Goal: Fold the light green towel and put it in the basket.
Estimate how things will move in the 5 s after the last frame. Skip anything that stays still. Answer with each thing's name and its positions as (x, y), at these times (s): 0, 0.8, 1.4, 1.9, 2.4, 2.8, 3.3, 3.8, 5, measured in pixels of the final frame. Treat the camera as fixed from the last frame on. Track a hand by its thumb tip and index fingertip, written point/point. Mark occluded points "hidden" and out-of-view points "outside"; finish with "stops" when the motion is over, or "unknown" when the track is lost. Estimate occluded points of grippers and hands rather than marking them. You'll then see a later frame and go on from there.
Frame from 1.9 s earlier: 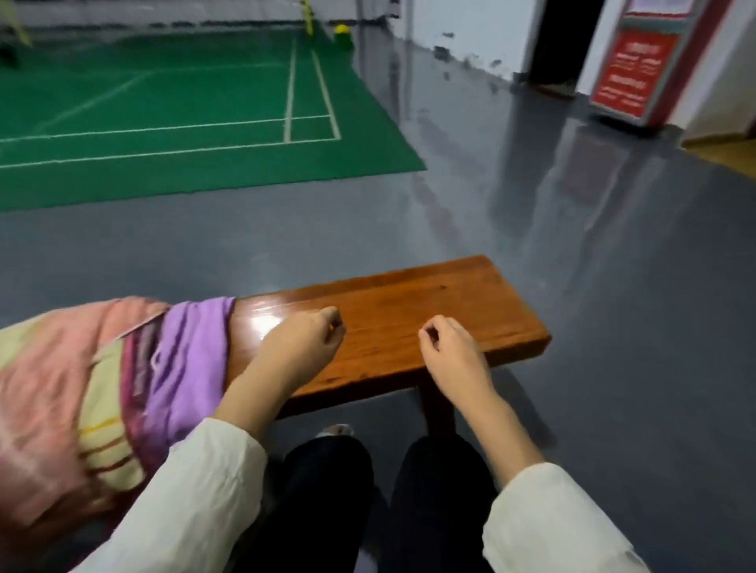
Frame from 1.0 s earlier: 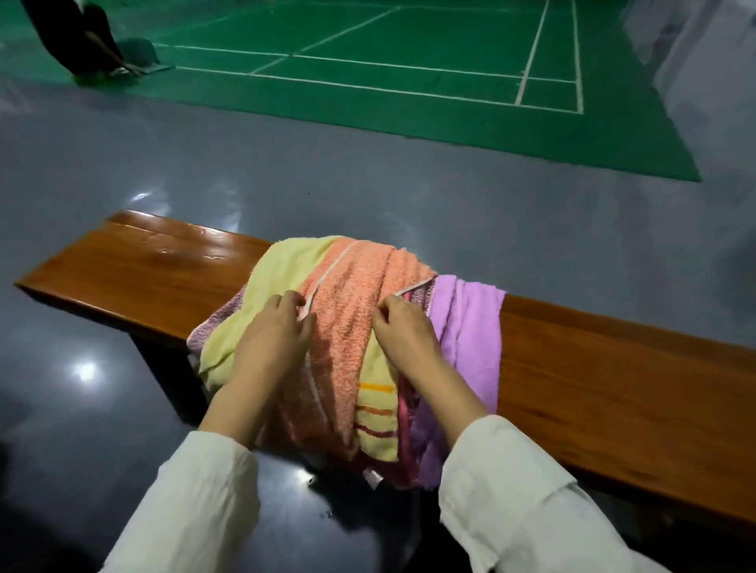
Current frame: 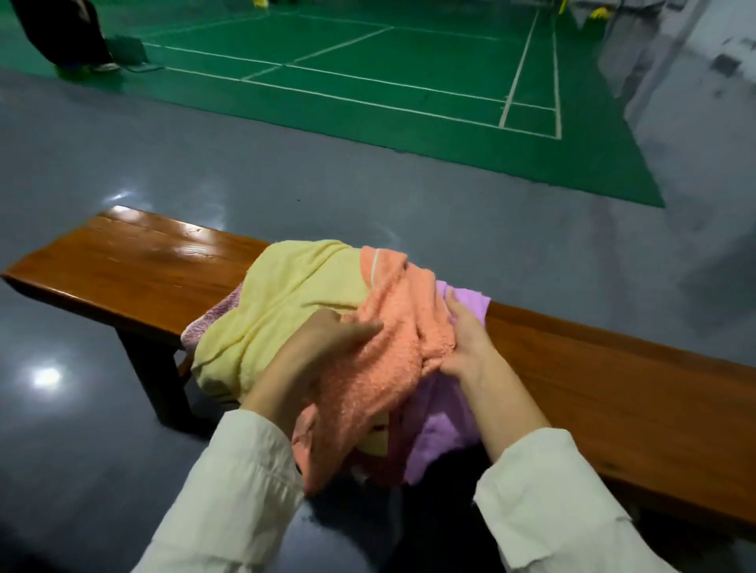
salmon-pink towel with white trim: (384, 348) (523, 421) (520, 399) (528, 422) (512, 422) (527, 413) (502, 420) (514, 421) (559, 484)
left hand: (381, 317)/(362, 331) (572, 405)/(557, 387) (525, 376)/(519, 383) (540, 383)/(528, 399) (460, 370)/(468, 375) (588, 488)/(559, 475) (441, 408)/(434, 395) (525, 436)/(522, 448) (601, 446)/(614, 417)
right hand: (441, 293)/(418, 300) (585, 392)/(570, 374) (556, 360)/(560, 365) (522, 391)/(523, 390) (573, 411)/(586, 423) (554, 458)/(576, 460) (556, 444)/(565, 468) (559, 451)/(549, 445) (577, 444)/(587, 446)

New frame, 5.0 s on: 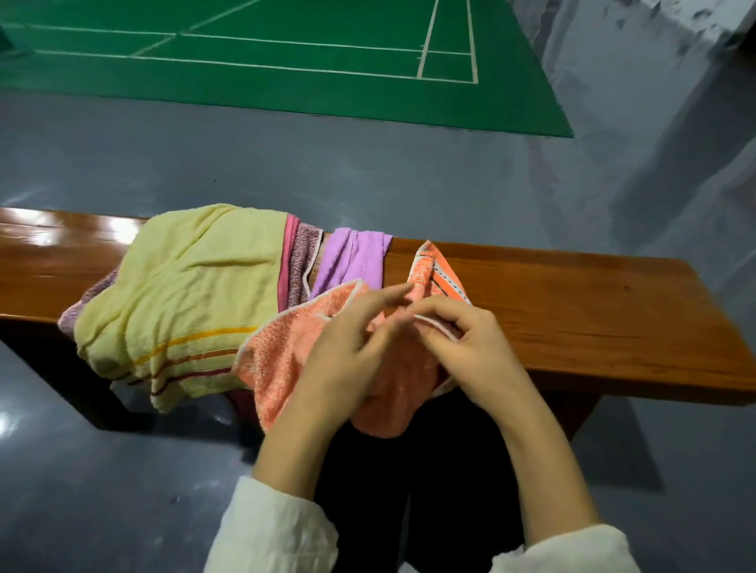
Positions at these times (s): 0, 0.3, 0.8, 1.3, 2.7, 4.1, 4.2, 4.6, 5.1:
salmon-pink towel with white trim: (387, 360) (384, 358) (350, 352) (352, 352) (407, 349) (409, 348) (404, 353) (394, 351) (391, 356)
left hand: (410, 318)/(424, 293) (370, 321)/(367, 333) (283, 317)/(286, 330) (289, 307)/(273, 292) (432, 293)/(402, 304) (425, 321)/(407, 312) (381, 317)/(359, 331) (323, 331)/(274, 337) (286, 302)/(277, 314)
right hand: (400, 324)/(398, 320) (440, 333)/(422, 325) (453, 311)/(443, 307) (454, 301)/(447, 314) (436, 298)/(428, 298) (481, 289)/(455, 294) (522, 287)/(490, 290) (547, 310)/(518, 309) (544, 327)/(518, 324)

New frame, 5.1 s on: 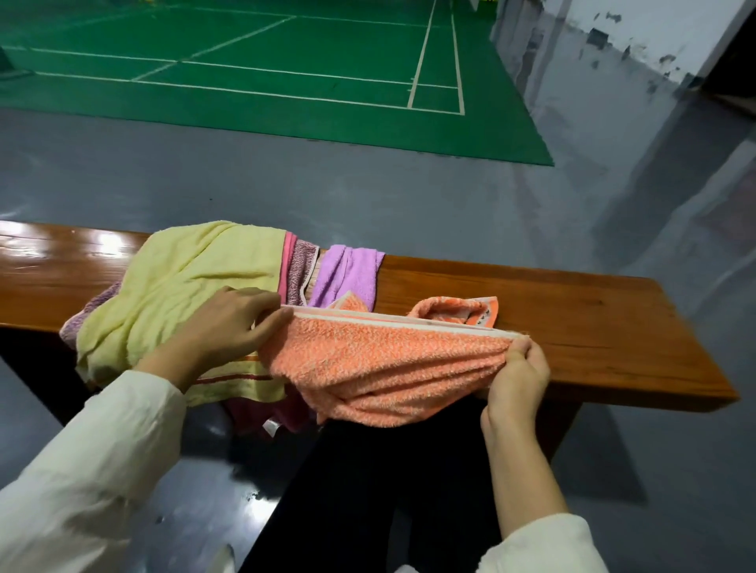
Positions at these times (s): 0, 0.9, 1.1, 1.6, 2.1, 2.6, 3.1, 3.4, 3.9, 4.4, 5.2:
salmon-pink towel with white trim: (384, 360) (402, 239) (411, 217) (406, 255) (434, 192) (391, 363) (391, 346) (399, 350) (395, 342) (416, 359) (414, 345)
left hand: (288, 309)/(278, 321) (234, 124)/(238, 125) (237, 89)/(236, 90) (253, 71)/(259, 78) (245, 114)/(261, 129) (292, 318)/(289, 331) (297, 275)/(305, 285) (318, 286)/(309, 284) (333, 278)/(334, 275) (362, 294)/(373, 290) (341, 335)/(326, 336)
right hand: (524, 334)/(501, 332) (594, 128)/(573, 128) (627, 99)/(603, 101) (670, 72)/(639, 85) (670, 136)/(644, 135) (506, 331)/(503, 328) (327, 281)/(332, 286) (331, 284)/(330, 283) (337, 279)/(334, 276) (363, 300)/(362, 272) (448, 274)/(445, 267)

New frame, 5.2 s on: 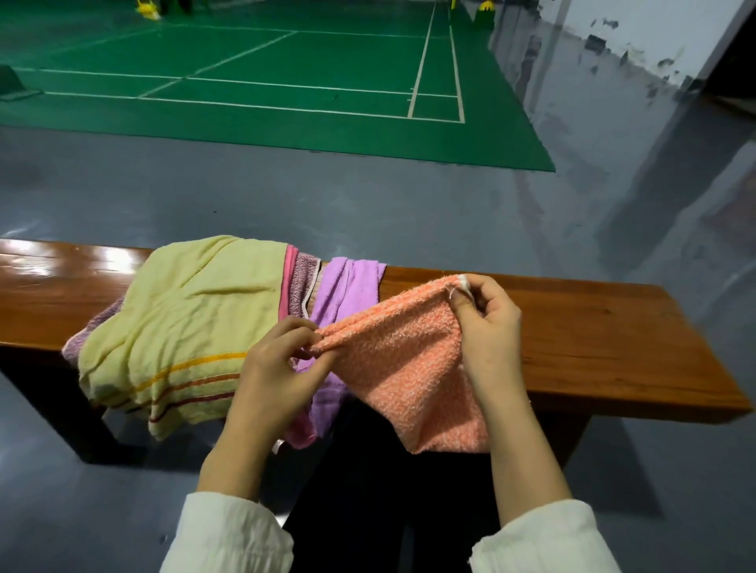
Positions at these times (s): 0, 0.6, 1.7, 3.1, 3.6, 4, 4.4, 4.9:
salmon-pink towel with white trim: (416, 360) (442, 280) (407, 346) (395, 331) (396, 334) (395, 334) (428, 309) (660, 371)
left hand: (341, 351)/(326, 353) (371, 198)/(374, 202) (346, 325)/(351, 312) (366, 298)/(345, 305) (368, 304)/(336, 316) (370, 299)/(362, 322) (391, 272)/(386, 264) (618, 303)/(608, 321)
right hand: (449, 287)/(446, 281) (552, 187)/(550, 213) (473, 324)/(465, 327) (430, 296)/(437, 309) (420, 316)/(437, 328) (427, 309)/(427, 310) (467, 285)/(467, 284) (752, 360)/(749, 356)

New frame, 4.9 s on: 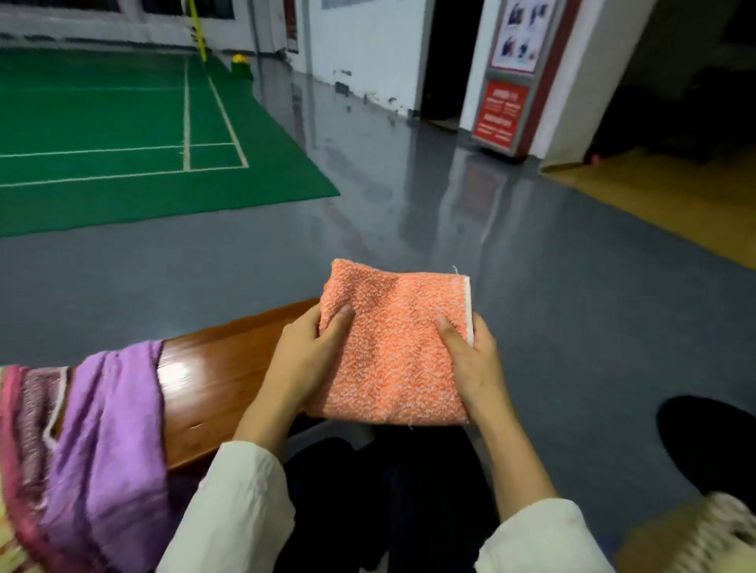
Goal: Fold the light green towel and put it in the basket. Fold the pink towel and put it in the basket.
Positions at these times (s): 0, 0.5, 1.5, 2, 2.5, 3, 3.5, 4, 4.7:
salmon-pink towel with white trim: (393, 346) (752, 502) outside outside outside outside hidden hidden hidden
light yellow-green striped towel: (7, 543) (7, 543) (7, 543) (7, 543) (7, 543) (7, 543) (7, 543) (7, 543) outside
left hand: (349, 307)/(351, 322) (692, 409)/(665, 422) outside outside outside (477, 342)/(464, 343) (185, 390)/(183, 397) outside outside
right hand: (438, 315)/(438, 312) outside outside outside outside (546, 367)/(542, 373) (291, 360)/(292, 363) (78, 424)/(88, 425) outside/(9, 420)

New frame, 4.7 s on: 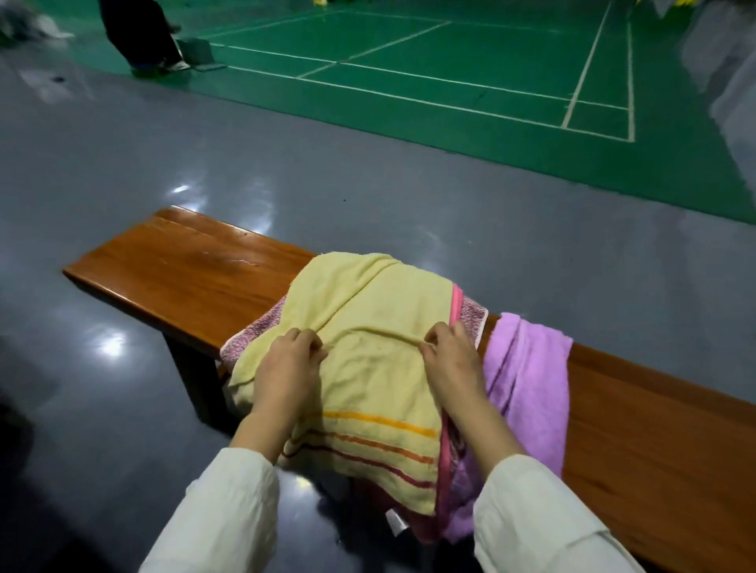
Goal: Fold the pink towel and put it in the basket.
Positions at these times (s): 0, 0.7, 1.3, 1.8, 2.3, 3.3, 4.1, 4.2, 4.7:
light yellow-green striped towel: (360, 360) (397, 365) (479, 383) outside (671, 512) (638, 506) outside outside (661, 571)
left hand: (323, 343)/(320, 341) (393, 344)/(350, 317) (509, 318)/(482, 321) outside/(730, 372) (688, 463)/(710, 487) (693, 505)/(705, 456) (640, 486)/(660, 440) (705, 535)/(729, 494) (634, 532)/(662, 505)
right hand: (423, 339)/(429, 336) (464, 319)/(442, 330) (554, 312)/(530, 305) outside (697, 479)/(706, 439) (674, 464)/(682, 477) (695, 492)/(728, 531) (685, 501)/(721, 541) (649, 522)/(672, 548)

